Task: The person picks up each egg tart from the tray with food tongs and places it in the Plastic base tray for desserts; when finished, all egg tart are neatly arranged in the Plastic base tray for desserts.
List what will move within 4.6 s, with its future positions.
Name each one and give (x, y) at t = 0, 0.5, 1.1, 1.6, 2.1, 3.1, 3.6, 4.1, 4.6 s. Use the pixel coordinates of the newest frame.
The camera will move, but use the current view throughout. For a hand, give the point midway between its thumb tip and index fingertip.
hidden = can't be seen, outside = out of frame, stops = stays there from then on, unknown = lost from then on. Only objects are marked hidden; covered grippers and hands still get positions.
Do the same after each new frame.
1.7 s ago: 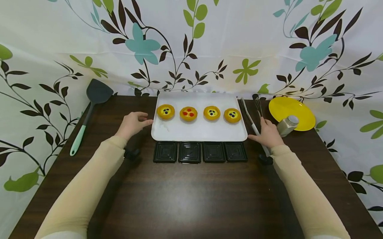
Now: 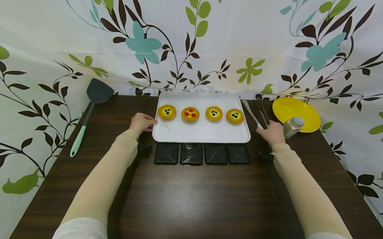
metal food tongs: (262, 123) (265, 121) (262, 129) (260, 132) (258, 131) (260, 132) (265, 139) (271, 156) (271, 167)
egg tart with blueberries: (235, 116) (235, 116) (235, 116) (235, 116) (235, 116) (237, 116) (239, 124) (241, 141) (238, 151)
right hand: (266, 125) (268, 124) (267, 133) (264, 136) (261, 134) (264, 135) (270, 145) (276, 164) (274, 174)

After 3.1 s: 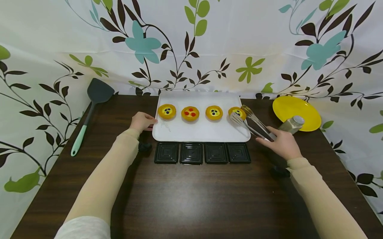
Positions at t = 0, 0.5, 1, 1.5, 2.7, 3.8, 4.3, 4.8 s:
metal food tongs: (260, 131) (265, 138) (271, 155) (271, 166) (268, 150) (240, 124) (239, 124) (244, 128)
egg tart with blueberries: (237, 115) (239, 123) (241, 140) (238, 150) stops
right hand: (264, 134) (270, 144) (276, 163) (274, 173) (270, 155) (244, 126) (241, 127) (246, 132)

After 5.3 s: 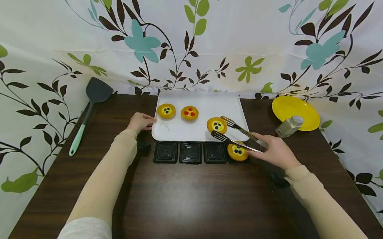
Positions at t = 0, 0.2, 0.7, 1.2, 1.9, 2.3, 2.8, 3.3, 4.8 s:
metal food tongs: (247, 140) (247, 146) (249, 158) (251, 161) (251, 161) (250, 160) (248, 150) (233, 128) (222, 123)
egg tart with blueberries: (217, 126) (215, 133) (215, 145) (214, 150) stops
right hand: (250, 144) (249, 151) (251, 161) (251, 164) (252, 164) (251, 164) (248, 154) (233, 131) (224, 125)

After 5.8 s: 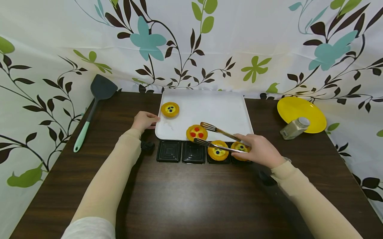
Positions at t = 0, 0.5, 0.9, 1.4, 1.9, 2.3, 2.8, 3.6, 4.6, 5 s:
metal food tongs: (233, 143) (233, 153) (233, 156) (233, 156) (234, 156) (234, 156) (235, 153) (221, 121) (201, 114) (201, 115)
egg tart with red berries: (197, 133) (194, 145) (194, 148) stops
right hand: (233, 146) (232, 156) (232, 159) (232, 160) (232, 160) (233, 160) (234, 157) (220, 123) (199, 115) (198, 116)

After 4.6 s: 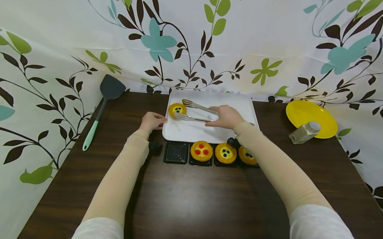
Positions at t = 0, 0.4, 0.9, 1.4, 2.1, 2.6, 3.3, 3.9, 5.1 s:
metal food tongs: (209, 116) (209, 117) (211, 119) (217, 128) (220, 143) (219, 154) (219, 154) (220, 154) (242, 138)
egg tart with blueberries: (177, 111) (177, 111) (177, 112) (181, 120) (178, 134) (175, 146) stops
right hand: (206, 117) (206, 118) (208, 120) (214, 129) (216, 146) (214, 156) (214, 157) (214, 156) (242, 141)

